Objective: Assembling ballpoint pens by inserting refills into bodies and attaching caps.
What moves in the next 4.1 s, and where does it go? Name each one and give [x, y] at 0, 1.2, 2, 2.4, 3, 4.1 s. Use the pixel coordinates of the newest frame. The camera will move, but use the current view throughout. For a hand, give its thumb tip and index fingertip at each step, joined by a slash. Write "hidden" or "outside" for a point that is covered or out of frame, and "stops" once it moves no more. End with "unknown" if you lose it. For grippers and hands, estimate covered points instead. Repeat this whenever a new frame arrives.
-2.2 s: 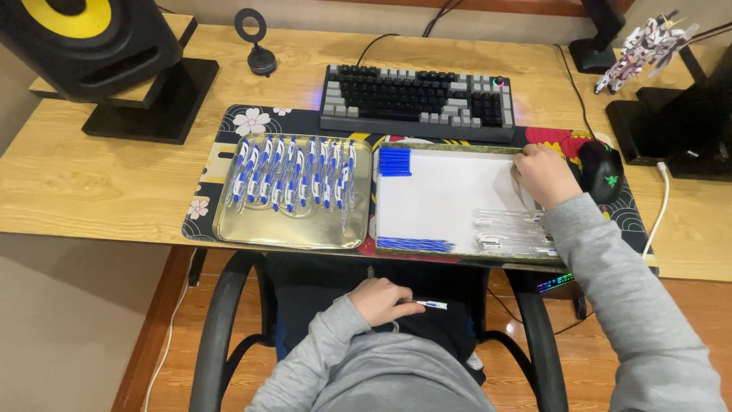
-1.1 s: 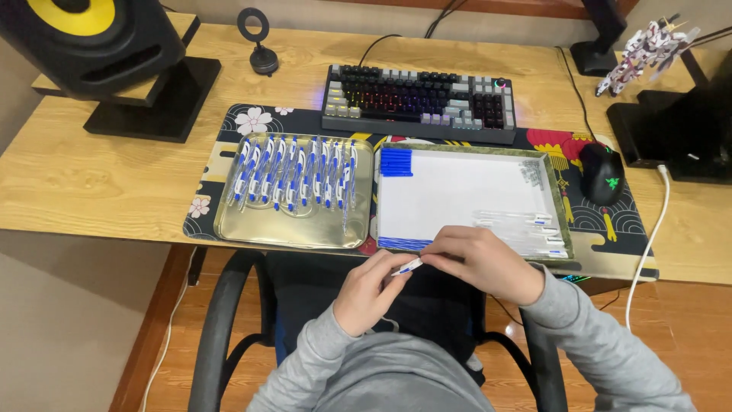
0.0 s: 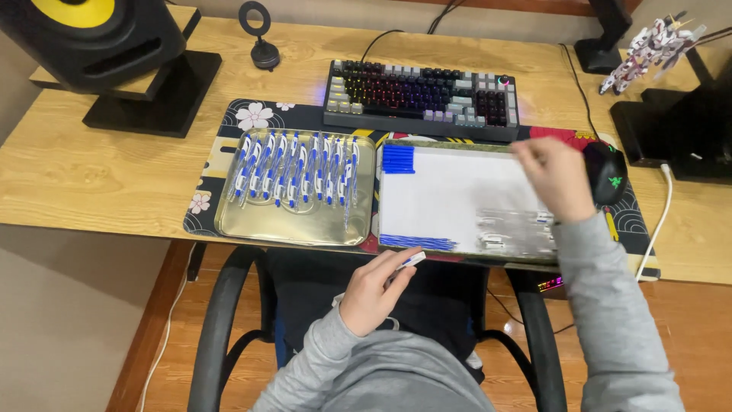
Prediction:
clear pen barrel with white clip: [406, 263] [415, 282] stops
black computer mouse: [606, 172] [565, 160] [565, 160] [564, 160] [565, 160] [578, 169]
left hand: [409, 270]/[420, 248] [419, 287]/[432, 270] stops
right hand: [513, 150]/[515, 149] [555, 170]/[565, 145] [555, 174]/[564, 145] [557, 172]/[565, 146] [556, 172]/[565, 146] [427, 246]/[431, 243]

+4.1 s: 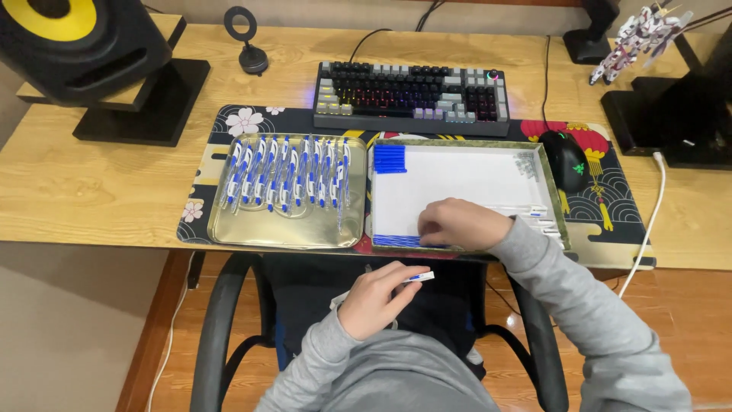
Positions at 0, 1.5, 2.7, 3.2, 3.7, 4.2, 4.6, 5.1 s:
clear pen barrel with white clip: [412, 279] [390, 272] [381, 271] [378, 270] [377, 269] [378, 269] [367, 256] [382, 269]
thin blue ink refill: hidden [439, 218] [407, 254] hidden hidden hidden hidden hidden
blue pen plunger cap: hidden hidden hidden hidden hidden [394, 189] [405, 231] [408, 249]
left hand: [415, 284]/[427, 270] [408, 270]/[412, 260] [400, 263]/[400, 255] [399, 263]/[399, 255] [397, 263]/[397, 256] [398, 264]/[396, 256] [382, 251]/[387, 242] [399, 262]/[402, 254]
right hand: [420, 243]/[425, 240] [426, 245]/[456, 184] [421, 247]/[423, 240] [398, 192]/[399, 185] [399, 166]/[399, 167] [406, 193]/[404, 185] [413, 232]/[407, 228] [409, 252]/[400, 248]

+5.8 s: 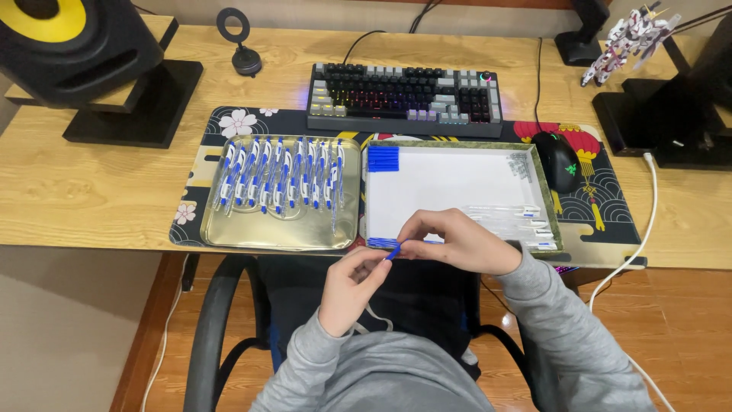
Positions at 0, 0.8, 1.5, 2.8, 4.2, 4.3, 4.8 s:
clear pen barrel with white clip: [375, 270] [376, 275] [372, 280] [372, 308] stops
blue pen plunger cap: [393, 253] hidden hidden hidden hidden hidden [368, 260]
left hand: [389, 261]/[393, 255] [395, 267]/[397, 257] [381, 253]/[389, 260] [375, 251]/[359, 278] [371, 247]/[364, 279] [379, 253]/[364, 281] [385, 260]/[364, 282]
right hand: [402, 250]/[395, 245] [401, 266]/[389, 264] [434, 230]/[417, 220] [547, 151]/[562, 137] stops

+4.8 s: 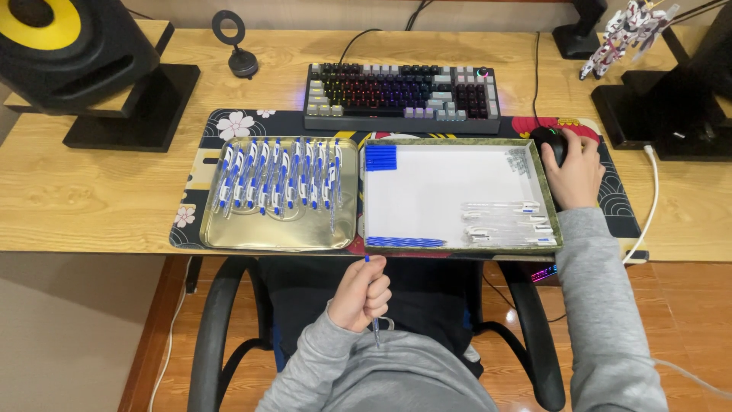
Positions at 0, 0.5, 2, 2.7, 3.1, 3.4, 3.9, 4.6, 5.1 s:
black computer mouse: [551, 149] [552, 148] [551, 148] [552, 148] [551, 149] [572, 155] [562, 151] [559, 150] [556, 140]
left hand: [385, 259]/[363, 281] [371, 248]/[363, 281] stops
right hand: [546, 147]/[561, 131] [546, 147]/[562, 132] [544, 147]/[561, 132] [545, 148]/[562, 132] [541, 159]/[555, 131] [562, 164]/[580, 142] [553, 159]/[568, 135] [551, 159]/[564, 135] [549, 149]/[564, 124]

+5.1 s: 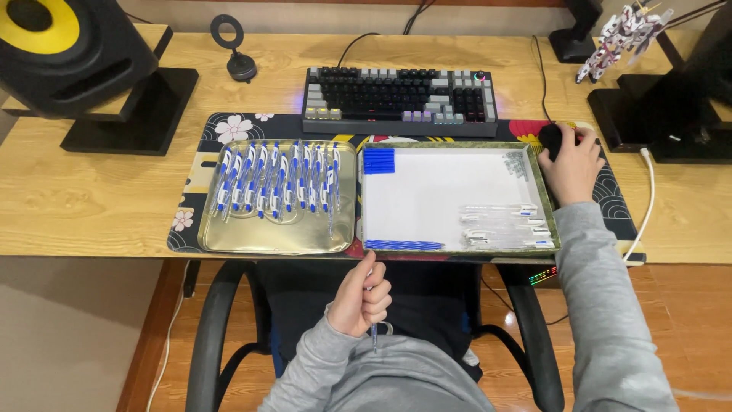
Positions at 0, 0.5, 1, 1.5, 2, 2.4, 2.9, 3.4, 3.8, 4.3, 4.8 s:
clear pen barrel with white clip: [373, 304] [372, 309] [372, 304] [368, 306] [386, 294] [382, 295] [382, 290] [383, 289] [386, 291] [390, 292] [370, 271]
black computer mouse: [554, 143] [554, 141] [555, 141] [552, 141] [546, 148] [547, 146] [542, 147] stops
blue pen plunger cap: hidden hidden hidden hidden [378, 254] [377, 257] [388, 254] [396, 256] [395, 257] [403, 263] [384, 240]
left hand: [371, 250]/[363, 286] [377, 262]/[363, 287] [372, 253]/[363, 285] [369, 251]/[363, 286] [387, 264]/[408, 262] [388, 270]/[403, 265] [383, 263]/[408, 257] [392, 274]/[411, 261] [390, 270]/[407, 276] [395, 278]/[406, 292] [379, 265]/[392, 254]
right hand: [547, 153]/[561, 128] [546, 149]/[559, 125] [546, 150]/[560, 126] [546, 150]/[559, 127] [538, 156]/[552, 133] [541, 155]/[552, 130] [534, 154]/[546, 131] stops

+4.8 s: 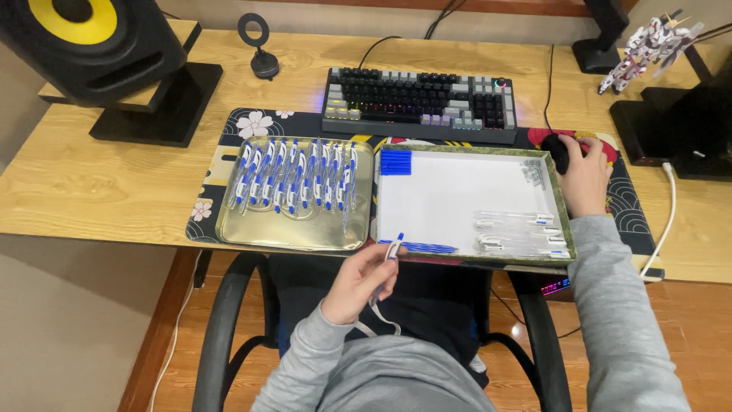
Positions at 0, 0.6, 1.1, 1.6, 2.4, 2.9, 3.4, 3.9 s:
clear pen barrel with white clip: [385, 267] [354, 201] [358, 182] [360, 178] [359, 187] stops
black computer mouse: [558, 153] [561, 154] [562, 154] [563, 154] [572, 162] stops
blue pen plunger cap: [400, 237] [366, 183] [362, 166] stops
clear pen barrel with white clip: hidden hidden hidden hidden [507, 215] [486, 194] [444, 237] [438, 242]
left hand: [393, 263]/[407, 253] [356, 212]/[354, 195] [357, 188]/[358, 187] [367, 188]/[362, 179] [379, 213]/[379, 207] [394, 217]/[394, 210] [433, 251]/[436, 227] [434, 253]/[434, 232]
right hand: [550, 161]/[562, 137] [549, 163]/[563, 137] [552, 163]/[565, 138] [555, 161]/[568, 134] [505, 221]/[502, 211] [493, 200]/[489, 194] [464, 236]/[454, 233] [450, 246]/[445, 236]

